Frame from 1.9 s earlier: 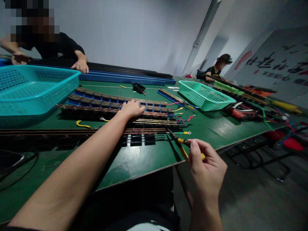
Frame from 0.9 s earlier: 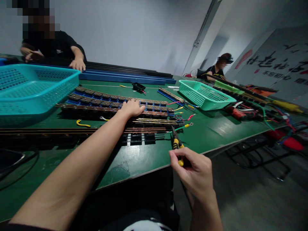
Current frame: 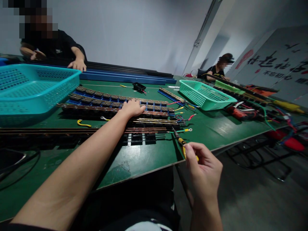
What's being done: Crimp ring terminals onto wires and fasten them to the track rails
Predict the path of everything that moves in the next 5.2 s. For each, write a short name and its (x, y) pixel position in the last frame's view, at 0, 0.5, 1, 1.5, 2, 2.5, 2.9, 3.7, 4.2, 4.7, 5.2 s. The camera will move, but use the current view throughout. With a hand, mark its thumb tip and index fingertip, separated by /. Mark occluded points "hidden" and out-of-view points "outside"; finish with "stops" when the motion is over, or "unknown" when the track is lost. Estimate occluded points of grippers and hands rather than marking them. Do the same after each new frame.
yellow-handled needle-nose pliers: (182, 142) (191, 146) (192, 106) (180, 104) (173, 107) (167, 109) (166, 109) (179, 110) (180, 106) (185, 114) (177, 114)
right hand: (186, 148)/(184, 149) (212, 146)/(209, 147) (209, 97)/(205, 101) (186, 94)/(183, 98) (175, 99)/(174, 106) (164, 107)/(165, 112) (163, 108)/(164, 113) (188, 100)/(186, 103) (186, 96)/(185, 100) (195, 110)/(190, 111) (173, 111)/(173, 117)

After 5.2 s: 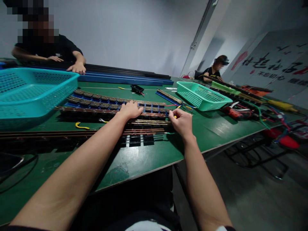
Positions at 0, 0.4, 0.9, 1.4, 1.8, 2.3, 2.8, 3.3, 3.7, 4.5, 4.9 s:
yellow-handled needle-nose pliers: (174, 116) (169, 119) (174, 116) (180, 113) (182, 124) (175, 123) (171, 126) (170, 125) (176, 127) (179, 124) (179, 124)
right hand: (170, 112)/(170, 118) (165, 117)/(166, 122) unknown

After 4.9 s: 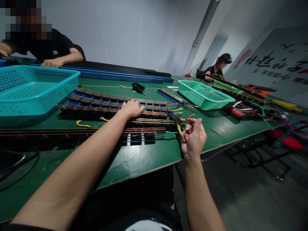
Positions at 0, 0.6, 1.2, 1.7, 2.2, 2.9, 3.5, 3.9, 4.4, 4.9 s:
yellow-handled needle-nose pliers: (181, 123) (196, 131) (193, 128) (186, 129) (187, 129) (193, 128) (190, 146) (182, 144) (177, 146) (200, 145)
right hand: (200, 119)/(190, 122) (211, 129)/(204, 127) (209, 122)/(201, 124) (181, 128)/(181, 134) (183, 129)/(182, 131) (202, 125)/(201, 124) (209, 148)/(204, 145) (187, 148)/(186, 152) (174, 159)/(175, 164) (219, 148)/(216, 147)

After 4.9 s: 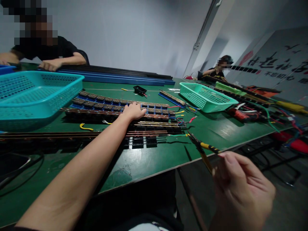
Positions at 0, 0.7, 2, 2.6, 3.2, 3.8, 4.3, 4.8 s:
yellow-handled needle-nose pliers: (202, 149) (179, 106) (186, 108) (186, 115) (180, 116) (183, 116) (188, 122) (181, 126)
right hand: (222, 152)/(219, 151) (184, 95)/(183, 99) (193, 98)/(189, 101) (196, 108)/(191, 109) (177, 111)/(175, 116) (180, 110)/(178, 114) (199, 116)/(194, 115) (187, 120)/(182, 122)

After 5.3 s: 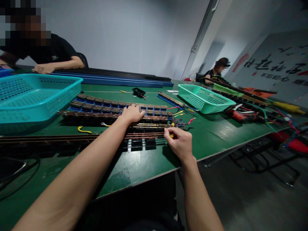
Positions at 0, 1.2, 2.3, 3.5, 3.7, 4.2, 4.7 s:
yellow-handled needle-nose pliers: (172, 129) (183, 127) (191, 132) (193, 134) (193, 133) (198, 148) (184, 150)
right hand: (166, 131)/(165, 134) (201, 123)/(195, 126) (200, 129)/(195, 131) (213, 131)/(207, 136) (212, 131)/(207, 136) (221, 151)/(218, 155) (193, 154)/(190, 161)

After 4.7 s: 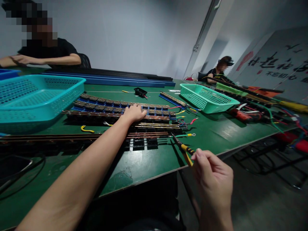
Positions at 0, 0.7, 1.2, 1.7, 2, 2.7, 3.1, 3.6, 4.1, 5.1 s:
yellow-handled needle-nose pliers: (185, 150) (185, 150) (198, 149) (211, 145) (194, 121) (179, 108) (173, 109) (173, 109) (180, 109) (187, 117)
right hand: (195, 154)/(192, 161) (192, 155)/(192, 164) (215, 152)/(214, 152) (248, 147)/(249, 148) (220, 115)/(214, 118) (184, 98)/(180, 102) (170, 104)/(171, 113) (169, 105)/(171, 114) (186, 100)/(183, 104) (199, 109)/(193, 114)

